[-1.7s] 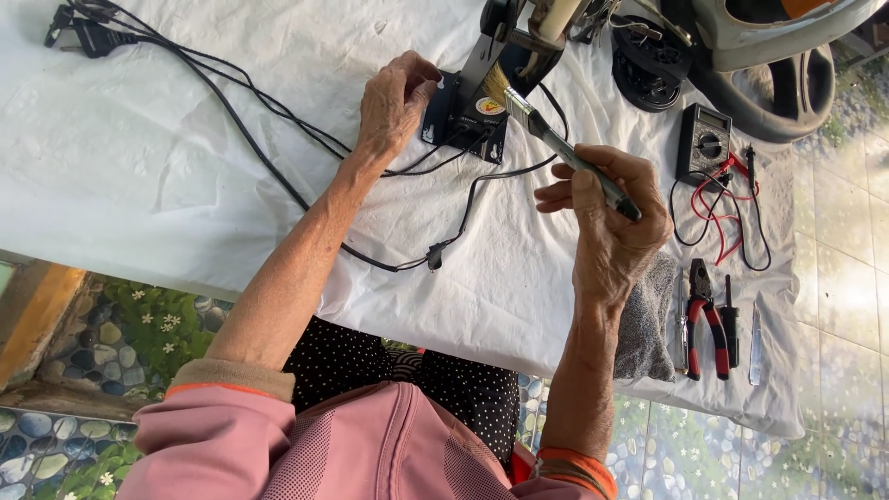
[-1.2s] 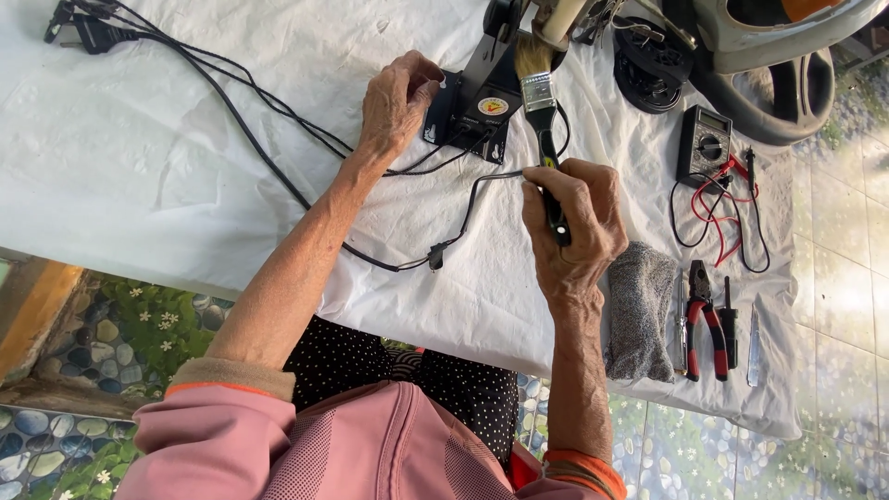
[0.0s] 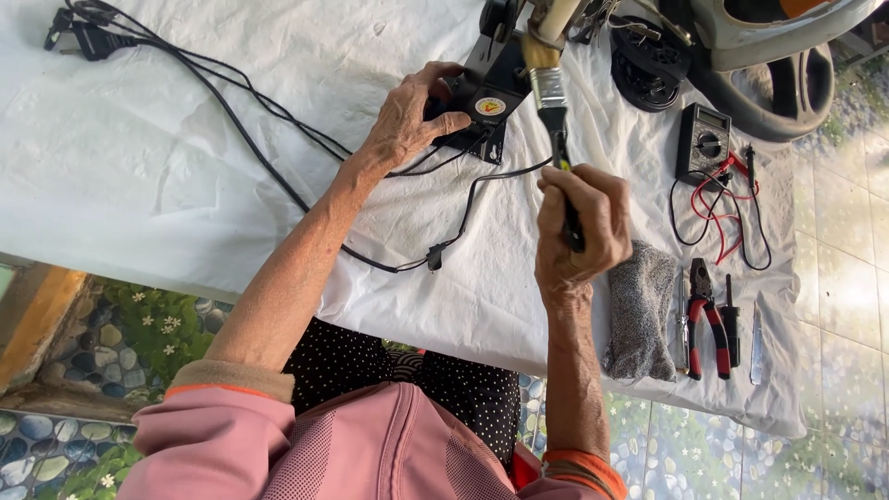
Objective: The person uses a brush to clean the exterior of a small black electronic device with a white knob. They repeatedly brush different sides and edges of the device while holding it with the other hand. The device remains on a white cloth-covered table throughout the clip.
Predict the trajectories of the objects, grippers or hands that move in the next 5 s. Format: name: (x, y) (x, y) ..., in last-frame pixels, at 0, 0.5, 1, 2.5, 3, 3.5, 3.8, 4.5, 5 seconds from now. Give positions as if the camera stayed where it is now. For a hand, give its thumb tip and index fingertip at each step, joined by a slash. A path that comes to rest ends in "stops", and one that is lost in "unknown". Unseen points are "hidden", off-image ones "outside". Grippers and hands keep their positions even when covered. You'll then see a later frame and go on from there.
paintbrush with dark handle: (557, 137) (618, 135) (577, 171) (562, 202) (562, 202) (562, 202) (562, 202) (595, 153) (607, 150)
black corded device with white knob: (490, 86) (496, 86) (505, 83) (500, 82) (501, 85) (511, 97) stops
left hand: (471, 121)/(461, 72) (473, 119)/(463, 72) (475, 117)/(462, 75) (487, 142)/(468, 83) (486, 137)/(474, 88) (479, 123)/(473, 86) (463, 124)/(472, 96) (469, 125)/(473, 99) (471, 126)/(474, 100)
right hand: (553, 181)/(549, 174) (595, 168)/(606, 157) (536, 224)/(562, 172) (510, 112)/(541, 68) (509, 110)/(523, 54) (503, 98)/(556, 78) (550, 127)/(581, 91) (604, 166)/(607, 150) (621, 163)/(619, 158)

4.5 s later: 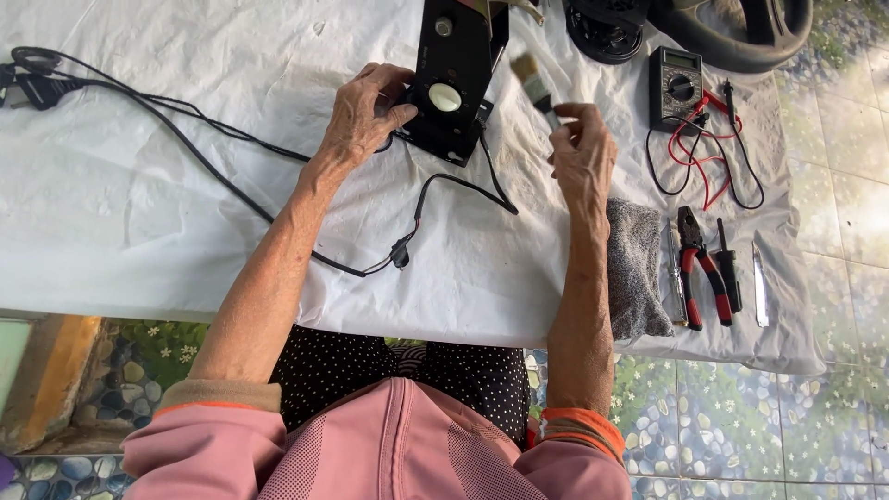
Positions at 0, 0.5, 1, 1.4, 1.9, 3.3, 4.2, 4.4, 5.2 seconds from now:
paintbrush with dark handle: (550, 115) (547, 109) (583, 106) (557, 125) (558, 125) (562, 109) (568, 92) (579, 101) (483, 113)
right hand: (563, 127)/(564, 111) (566, 119)/(565, 115) (635, 106)/(640, 93) (608, 103)/(585, 115) (616, 108)/(591, 118) (615, 106)/(597, 109) (637, 104)/(609, 103) (647, 111)/(620, 112) (507, 129)/(506, 123)

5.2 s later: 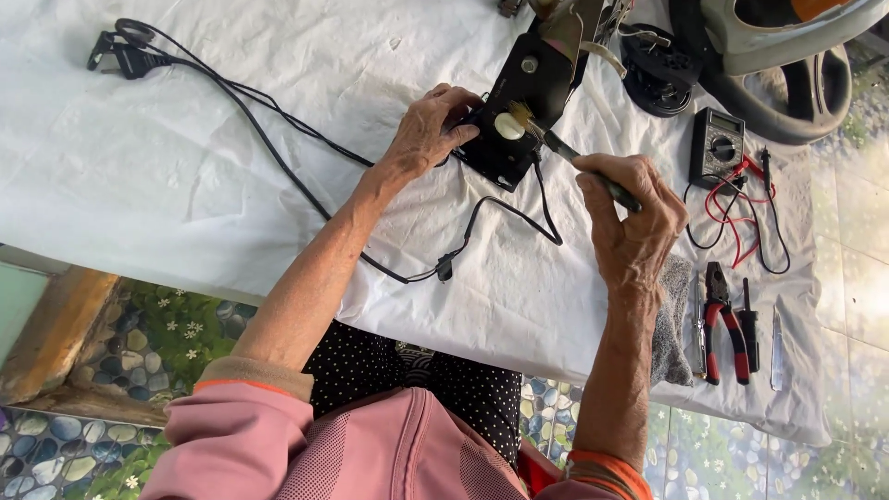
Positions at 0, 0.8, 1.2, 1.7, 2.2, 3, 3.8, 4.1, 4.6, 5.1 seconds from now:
paintbrush with dark handle: (568, 153) (595, 160) (605, 165) stops
black corded device with white knob: (526, 97) (534, 103) (534, 100) (532, 101) (535, 100) (540, 102) stops
right hand: (585, 170)/(585, 164) (666, 119)/(635, 147) (632, 138)/(616, 153) (630, 143)/(613, 152) (628, 144)/(610, 154) stops

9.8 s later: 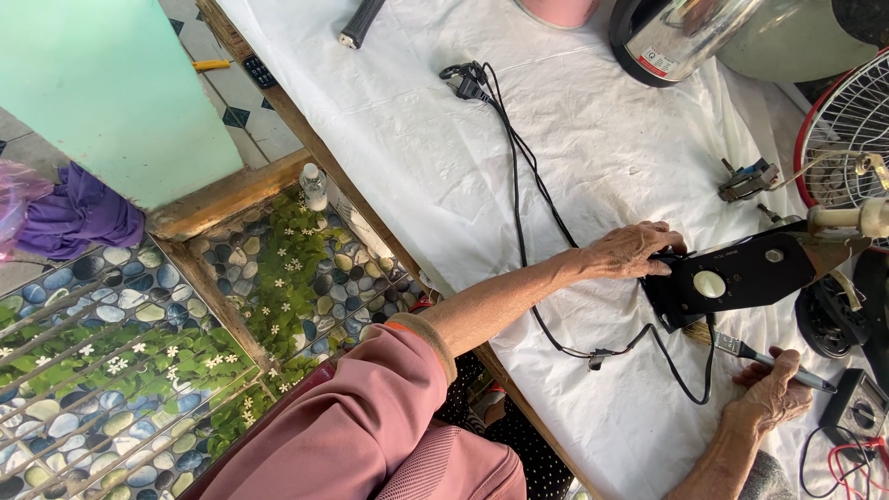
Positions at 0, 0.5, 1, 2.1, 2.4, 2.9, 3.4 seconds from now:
black corded device with white knob: (743, 272) (743, 270) (725, 273) (707, 271) stops
left hand: (668, 273)/(678, 256) (667, 271)/(678, 255) (666, 265)/(677, 247) (670, 247)/(682, 237) stops

